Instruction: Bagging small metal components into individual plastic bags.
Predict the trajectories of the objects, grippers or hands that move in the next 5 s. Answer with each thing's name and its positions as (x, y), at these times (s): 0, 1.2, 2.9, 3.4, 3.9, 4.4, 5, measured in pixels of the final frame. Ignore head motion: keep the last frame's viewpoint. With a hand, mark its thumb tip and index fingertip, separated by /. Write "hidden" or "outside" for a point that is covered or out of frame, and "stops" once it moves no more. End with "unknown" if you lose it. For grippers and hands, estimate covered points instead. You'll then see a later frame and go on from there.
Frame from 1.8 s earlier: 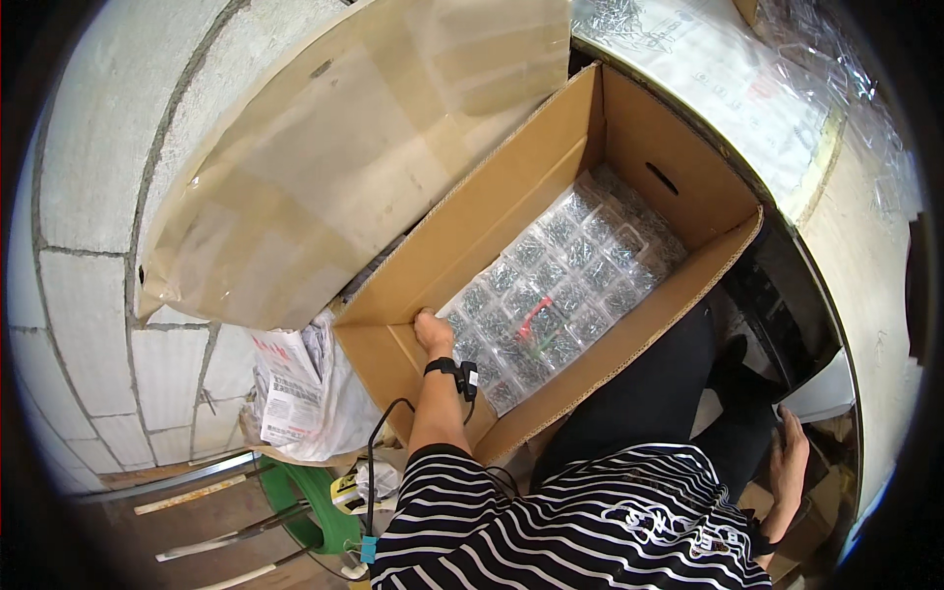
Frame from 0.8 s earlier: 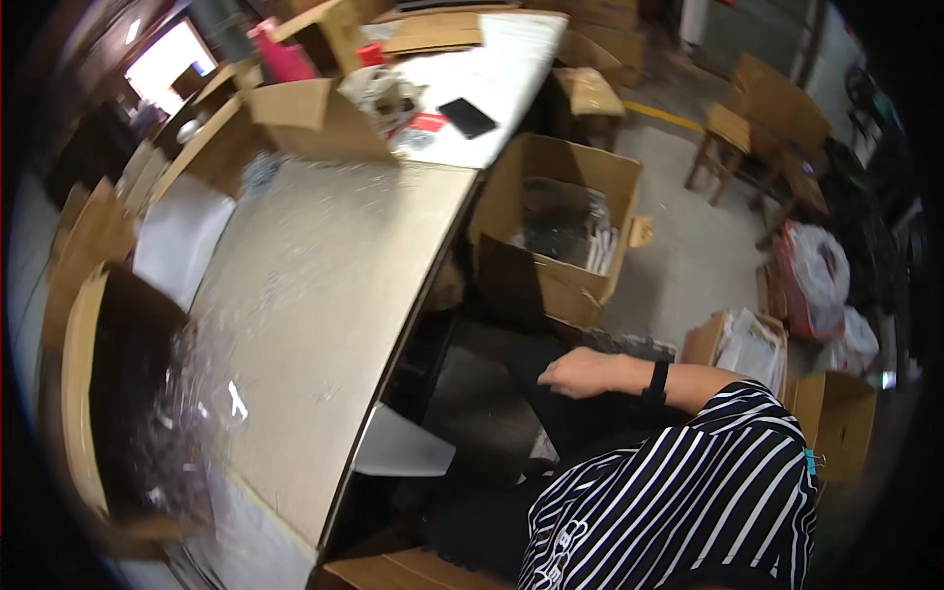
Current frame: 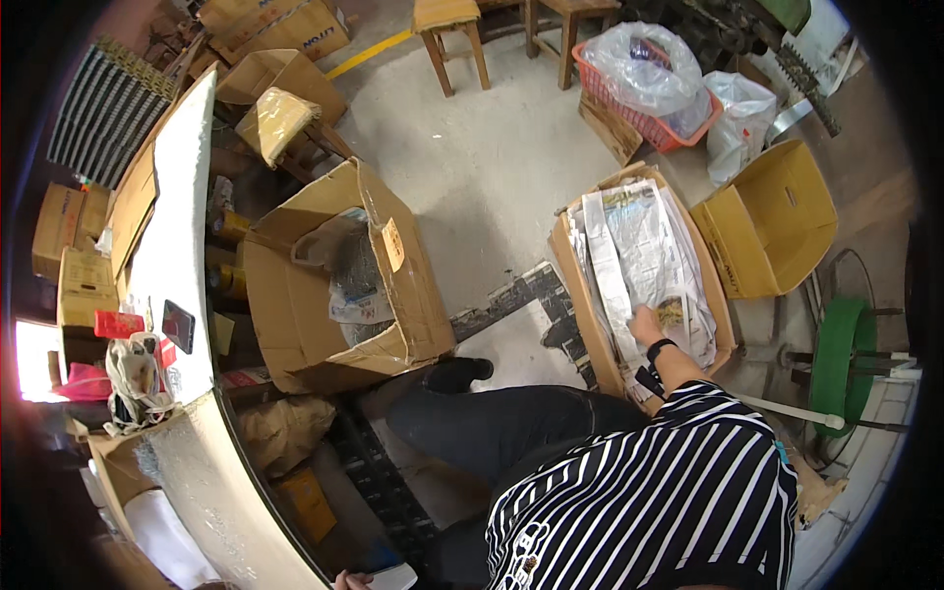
newspaper sheet: (646, 273) outside outside outside outside stops
bunch of small metal pins: hidden hidden hidden (226, 536) (226, 536) (276, 578) outside
left hand: (350, 580)/(349, 572) (329, 571)/(331, 563) outside (542, 567)/(527, 576) outside outside outside
right hand: (633, 321)/(640, 312) (357, 557)/(304, 540) (464, 585)/(456, 586) outside (215, 503)/(207, 488) (282, 544)/(267, 545) (238, 545)/(234, 545)

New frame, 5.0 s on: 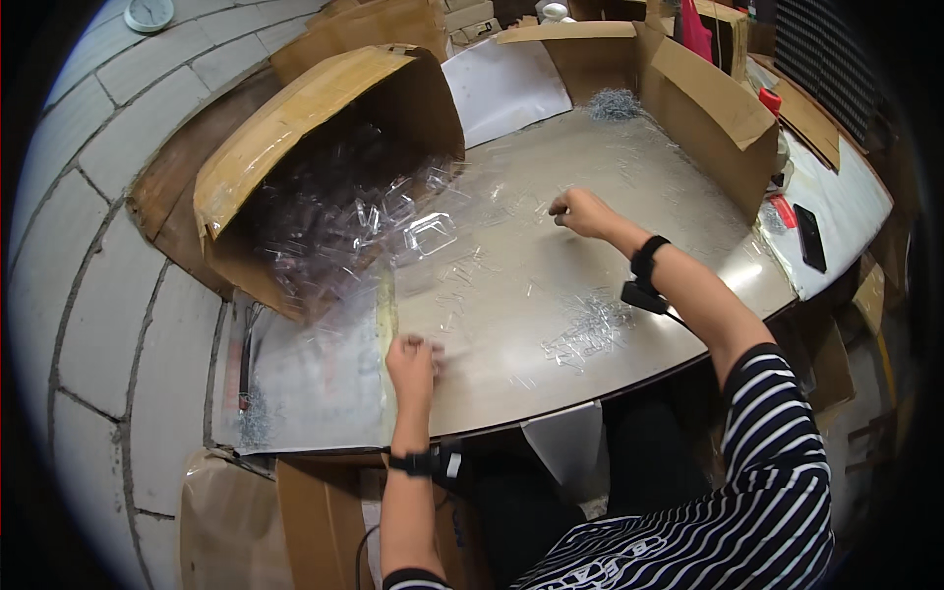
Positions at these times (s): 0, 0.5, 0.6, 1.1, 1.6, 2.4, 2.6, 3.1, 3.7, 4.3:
small clear plastic box: (428, 351) (427, 400) (421, 397) (420, 395) (419, 393) (405, 409) (444, 448) (566, 496) stops
bunch of small metal pins: (590, 329) (590, 329) (590, 329) (590, 329) (571, 332) (567, 336) (570, 322) (558, 368) (570, 486) (570, 502)
left hand: (427, 344)/(423, 341) (414, 399)/(412, 395) (410, 398)/(407, 394) (425, 395)/(417, 391) (405, 401)/(396, 387) (388, 411)/(379, 389) (432, 448)/(432, 426) (543, 472)/(560, 473) (543, 465)/(567, 460) (554, 470)/(573, 472)
right hand: (557, 223)/(550, 214) (559, 239)/(556, 236) (561, 250)/(562, 250) (291, 360)/(296, 366) (579, 364)/(570, 351) (562, 351)/(563, 307) (565, 333)/(572, 290) (581, 349)/(577, 309) (597, 441)/(576, 420) (587, 494)/(569, 482)

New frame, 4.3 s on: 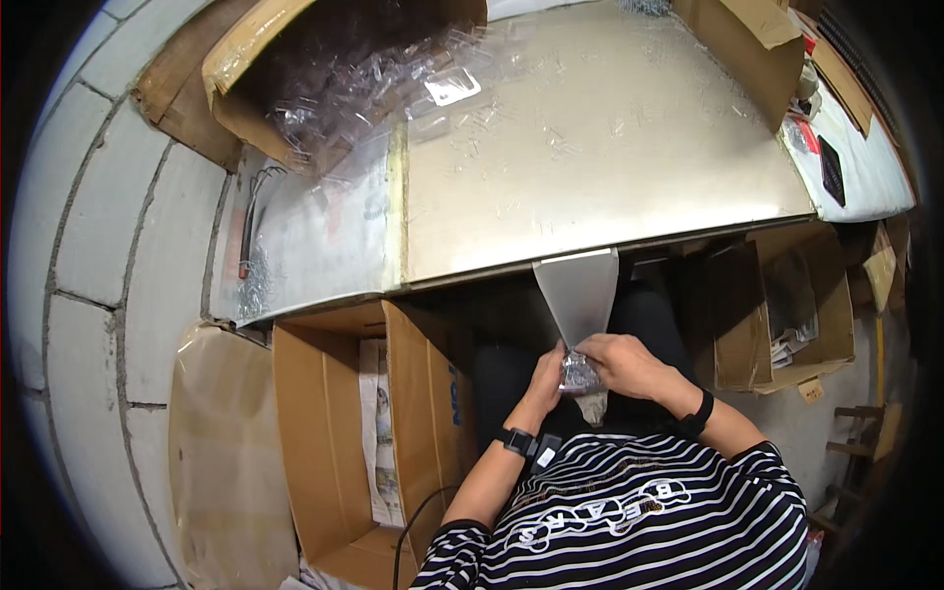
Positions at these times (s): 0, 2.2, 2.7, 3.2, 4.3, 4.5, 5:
left hand: (564, 340)/(582, 347) (540, 329)/(572, 329) (555, 339)/(566, 333) (558, 341)/(572, 338) (586, 368)/(586, 351) (585, 367)/(582, 350) (549, 348)/(569, 339)
right hand: (599, 363)/(581, 346) (590, 372)/(573, 334) (608, 384)/(602, 369) (592, 362)/(585, 331) (592, 341)/(588, 340) (594, 343)/(590, 344) (590, 357)/(579, 335)

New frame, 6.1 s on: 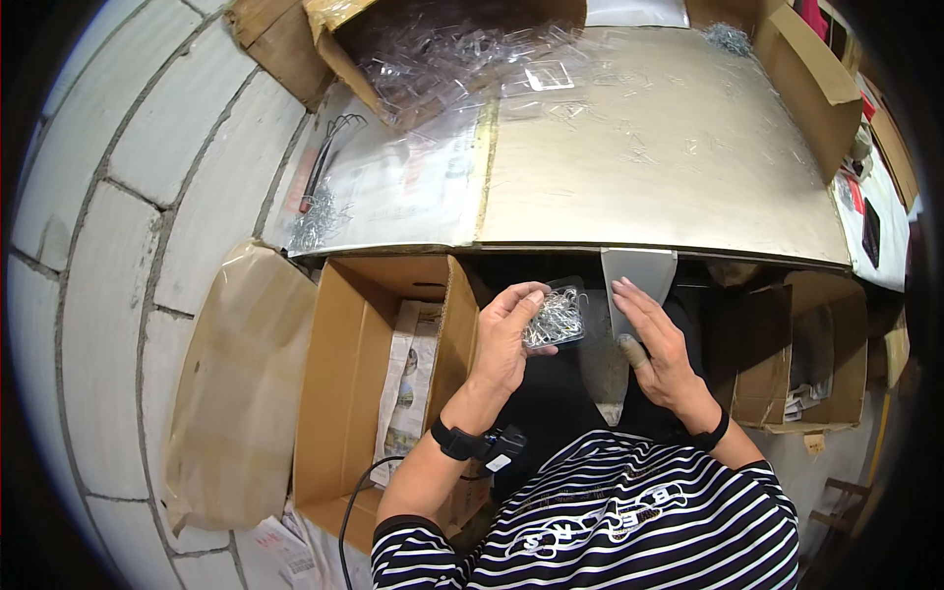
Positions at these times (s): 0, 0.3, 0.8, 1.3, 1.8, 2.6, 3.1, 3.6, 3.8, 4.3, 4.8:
small clear plastic box: (553, 317) (577, 317) (695, 342) (704, 351) (686, 315) (378, 331) (475, 320) (489, 329) hidden hidden hidden
bunch of small metal pins: (553, 317) (577, 317) (695, 342) (704, 351) (686, 315) (378, 331) hidden hidden hidden hidden hidden
left hand: (537, 292)/(549, 288) (561, 288)/(570, 286) (703, 314)/(705, 315) (698, 341)/(706, 320) (683, 283)/(694, 292) (356, 332)/(366, 328) (475, 326)/(478, 322) (475, 348)/(477, 343) (464, 340)/(466, 337) (448, 190)/(453, 185) (551, 116)/(553, 109)
right hand: (622, 339)/(617, 300) (610, 310)/(605, 304) (716, 354)/(721, 348) (726, 352)/(732, 345) (740, 355)/(746, 343) (675, 317)/(659, 300) (645, 315)/(637, 306) (635, 284)/(626, 270) (692, 237)/(687, 217) (750, 110)/(765, 110) (616, 139)/(615, 113)

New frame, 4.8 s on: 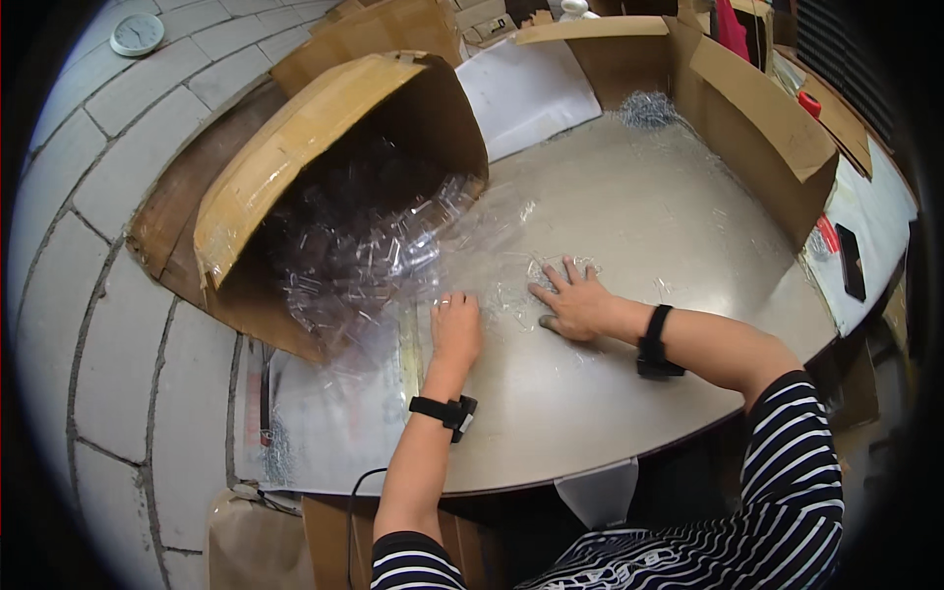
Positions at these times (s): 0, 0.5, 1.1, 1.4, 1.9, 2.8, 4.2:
small clear plastic box: (460, 291) (477, 397) (450, 390) (481, 391) (570, 475) (609, 541) (609, 529)
bunch of small metal pins: (546, 283) (630, 365) (630, 365) (585, 381) (601, 391) (601, 463) (612, 517)
left hand: (471, 317)/(471, 307) (495, 413)/(491, 404) (450, 397)/(441, 372) (487, 398)/(486, 382) (571, 494)/(574, 475) (586, 500)/(612, 498) (590, 496)/(610, 493)
right hand: (546, 323)/(539, 286) (737, 326)/(741, 297) (671, 310)/(670, 280) (586, 407)/(579, 362) (593, 438)/(590, 424) (584, 476)/(576, 447) (576, 476)/(564, 454)

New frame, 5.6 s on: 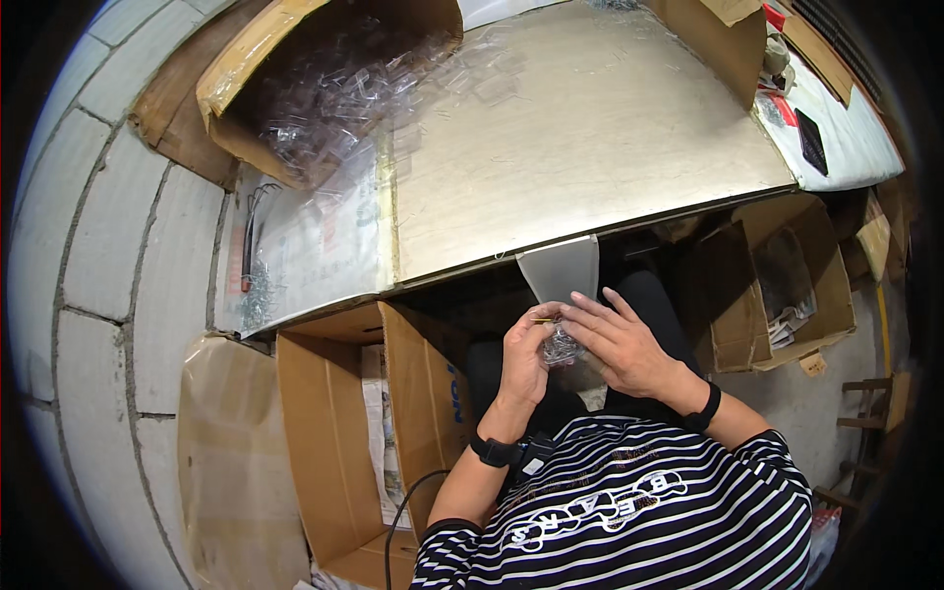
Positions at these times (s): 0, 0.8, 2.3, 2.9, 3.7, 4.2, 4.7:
small clear plastic box: (561, 345) (566, 355) (449, 326) (363, 375) hidden hidden hidden
bunch of small metal pins: (561, 347) (565, 361) (447, 326) (362, 375) hidden hidden hidden
left hand: (535, 312)/(562, 308) (530, 311)/(570, 316) (396, 307)/(437, 296) (346, 381)/(353, 374) (384, 377)/(382, 375) (400, 285)/(386, 252) (424, 258)/(416, 223)
right hand: (592, 352)/(568, 321) (566, 350)/(554, 332) (596, 310)/(584, 269) (632, 253)/(615, 225) (616, 194)/(605, 178) (645, 38)/(659, 34) (603, 59)/(602, 40)

